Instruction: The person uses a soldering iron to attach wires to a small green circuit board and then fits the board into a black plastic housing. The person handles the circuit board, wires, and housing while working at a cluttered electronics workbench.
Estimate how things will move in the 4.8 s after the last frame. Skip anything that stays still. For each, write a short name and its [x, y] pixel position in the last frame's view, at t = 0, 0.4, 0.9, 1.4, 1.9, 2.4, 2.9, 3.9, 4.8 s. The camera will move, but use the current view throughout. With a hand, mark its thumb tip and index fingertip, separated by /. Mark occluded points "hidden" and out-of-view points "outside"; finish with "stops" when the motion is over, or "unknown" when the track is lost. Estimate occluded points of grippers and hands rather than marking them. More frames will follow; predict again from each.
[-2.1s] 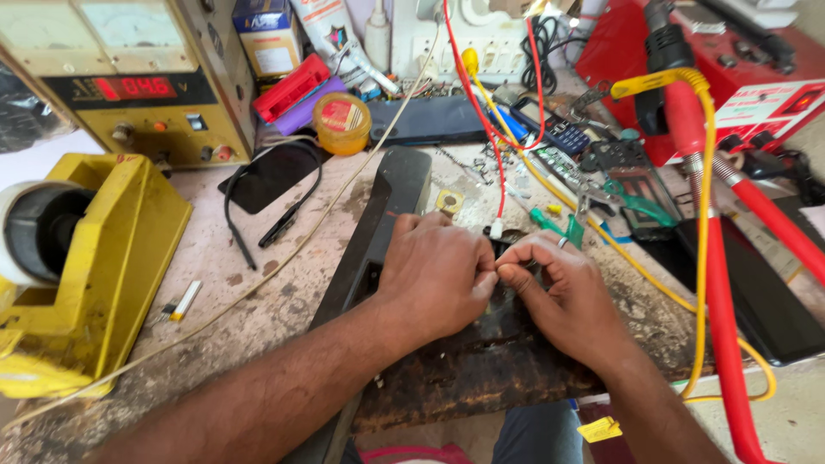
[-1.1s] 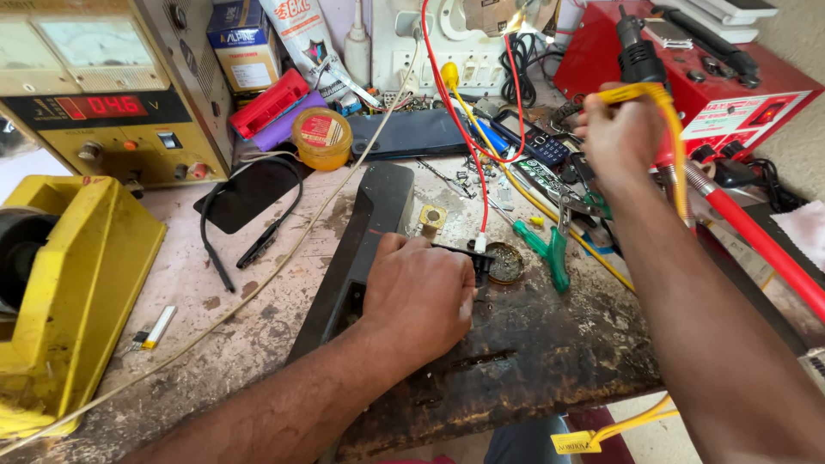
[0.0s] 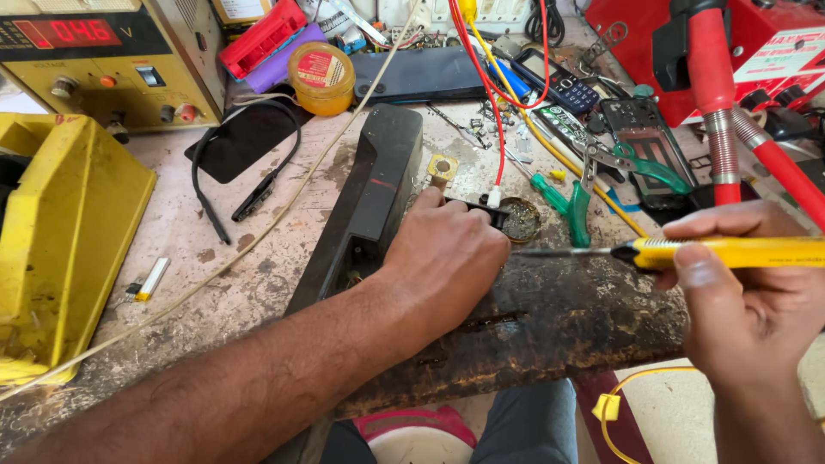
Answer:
yellow soldering iron: [696, 253] [676, 258] [653, 251] [560, 224] [525, 218] [694, 215] [667, 215] [630, 245] [618, 236]
right hand: [692, 243]/[686, 232] [675, 249]/[671, 243] [660, 238]/[656, 234] [514, 278]/[553, 243] [493, 269]/[518, 232] [682, 228]/[705, 201] [647, 206]/[660, 202] [627, 237]/[641, 236] [614, 228]/[626, 226]

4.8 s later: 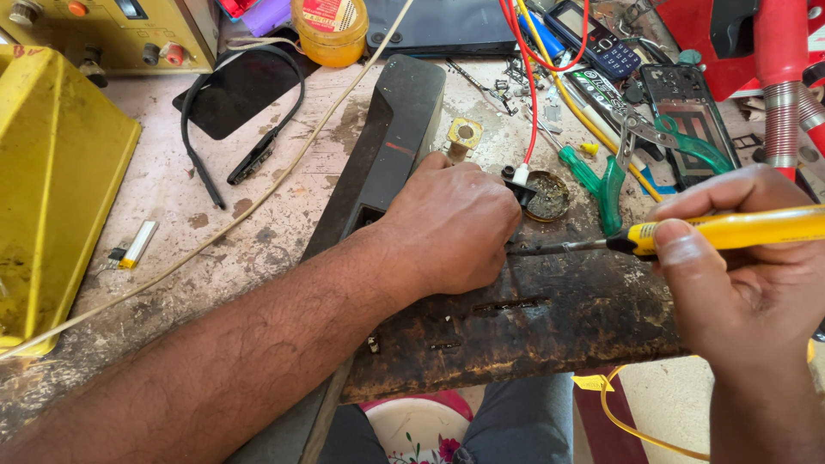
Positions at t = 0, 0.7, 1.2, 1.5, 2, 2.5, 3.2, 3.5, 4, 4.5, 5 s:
yellow soldering iron: [690, 235] [692, 219] [690, 220] [691, 221] [692, 227] [700, 235] [692, 225] [690, 209] [693, 228] [688, 222] [682, 225]
right hand: [668, 221]/[681, 218] [649, 218]/[663, 205] [644, 224]/[652, 207] [642, 226]/[650, 208] [653, 230]/[663, 212] [673, 228]/[686, 213] [658, 223]/[667, 210] [646, 210]/[652, 201] [665, 219]/[678, 209] [653, 224]/[664, 211] [635, 233]/[643, 212]

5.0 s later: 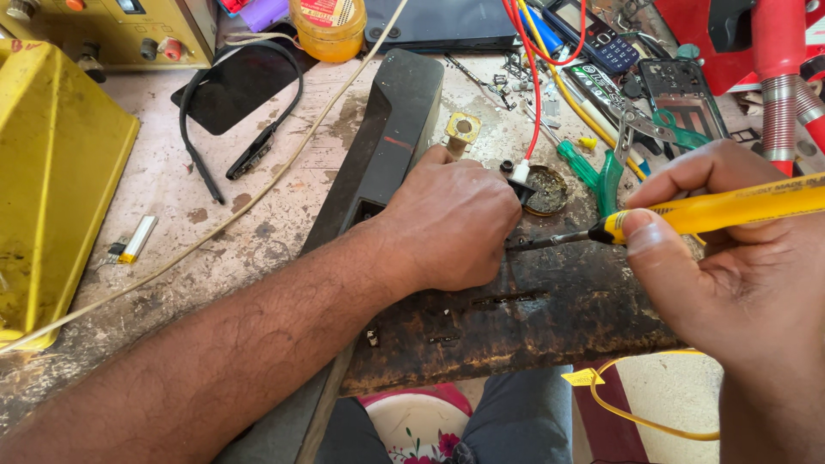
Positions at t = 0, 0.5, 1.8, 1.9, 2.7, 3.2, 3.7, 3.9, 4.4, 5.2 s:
yellow soldering iron: [678, 217] [684, 222] [738, 229] [795, 214] [572, 209] [571, 206] [580, 199] [583, 199] [616, 192] [755, 247]
left hand: [480, 240]/[478, 240] [481, 241]/[479, 241] [486, 238]/[487, 243] [487, 237]/[486, 242] [495, 235]/[498, 231] [505, 242]/[495, 231] [495, 229]/[491, 236] [490, 235]/[494, 237] [492, 220]/[485, 215] [483, 212]/[475, 210]
right hand: [631, 225]/[640, 204] [639, 228]/[646, 206] [747, 222]/[738, 221] [817, 209]/[781, 216] [523, 241]/[553, 198] [525, 237]/[550, 194] [528, 233]/[556, 189] [528, 233]/[561, 185] [547, 219]/[590, 168] [785, 249]/[758, 246]

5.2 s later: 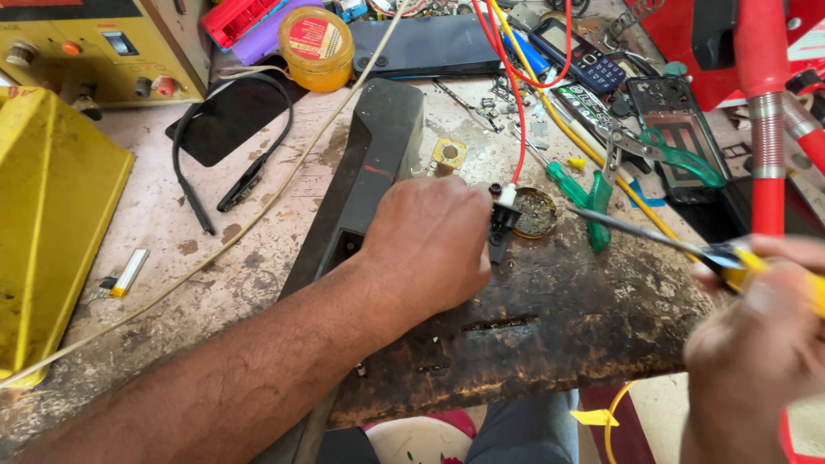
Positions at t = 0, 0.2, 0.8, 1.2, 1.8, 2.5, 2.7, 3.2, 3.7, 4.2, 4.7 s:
yellow soldering iron: [750, 268] [718, 251] [729, 246] [704, 292] [671, 279] [681, 272] [681, 270] [679, 268] [668, 264] stops
right hand: [781, 270]/[754, 267] [702, 233]/[701, 235] [727, 241]/[714, 237] [716, 297]/[714, 287] [644, 269]/[670, 264] [656, 263]/[677, 260] [653, 264]/[675, 261] [647, 262]/[669, 260] [636, 256]/[657, 253] [639, 253]/[662, 247] [641, 251]/[660, 246]

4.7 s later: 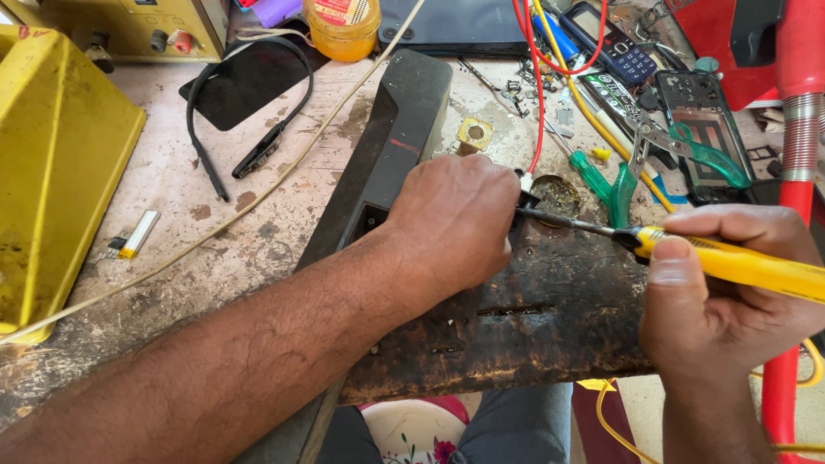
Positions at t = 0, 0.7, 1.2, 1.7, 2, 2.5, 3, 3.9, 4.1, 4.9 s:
yellow soldering iron: [701, 255] [698, 254] [700, 252] [718, 249] [716, 252] [761, 216] outside [698, 6] [718, 1] [718, 1]
small black plastic housing panel: [523, 204] [524, 204] [524, 204] [523, 202] [522, 203] [521, 205] [505, 212] [499, 217] [502, 218] [512, 215]
right hand: [672, 245]/[692, 242] [669, 241]/[688, 245] [668, 240]/[687, 242] [697, 236]/[704, 240] [695, 237]/[708, 242] [777, 236]/[758, 214] outside [664, 8]/[703, 5] [569, 167]/[606, 124] [530, 239]/[538, 202]

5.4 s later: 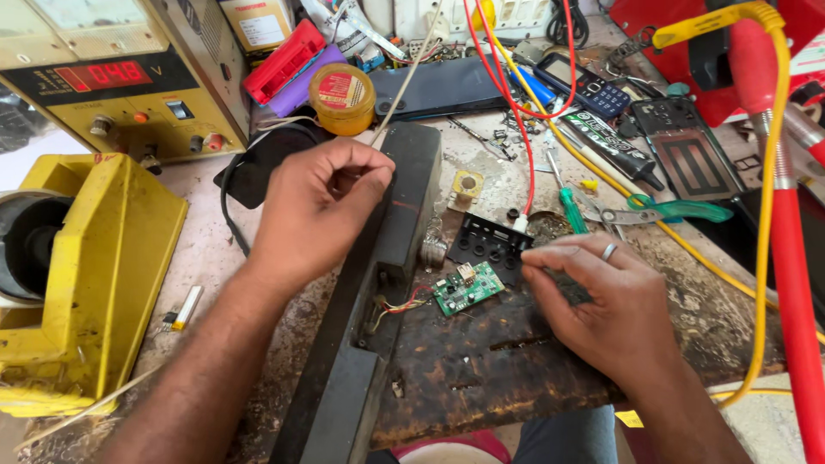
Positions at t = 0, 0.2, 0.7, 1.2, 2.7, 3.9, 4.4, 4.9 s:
small green circuit board: [467, 287] [467, 287] [468, 280] [458, 271] [469, 272] stops
long black speaker body: [374, 284] [374, 284] [365, 266] [365, 270] [375, 271] stops
left hand: [387, 175]/[390, 169] [389, 187]/[388, 172] [434, 242]/[451, 216] [404, 292]/[397, 273] [433, 272]/[449, 259] [430, 258]/[455, 252] [434, 278]/[453, 259] [437, 271]/[456, 262]
right hand: [530, 270]/[532, 253] [508, 295]/[514, 280] [500, 305]/[508, 278] [463, 314]/[464, 278] [465, 307]/[474, 289] stops

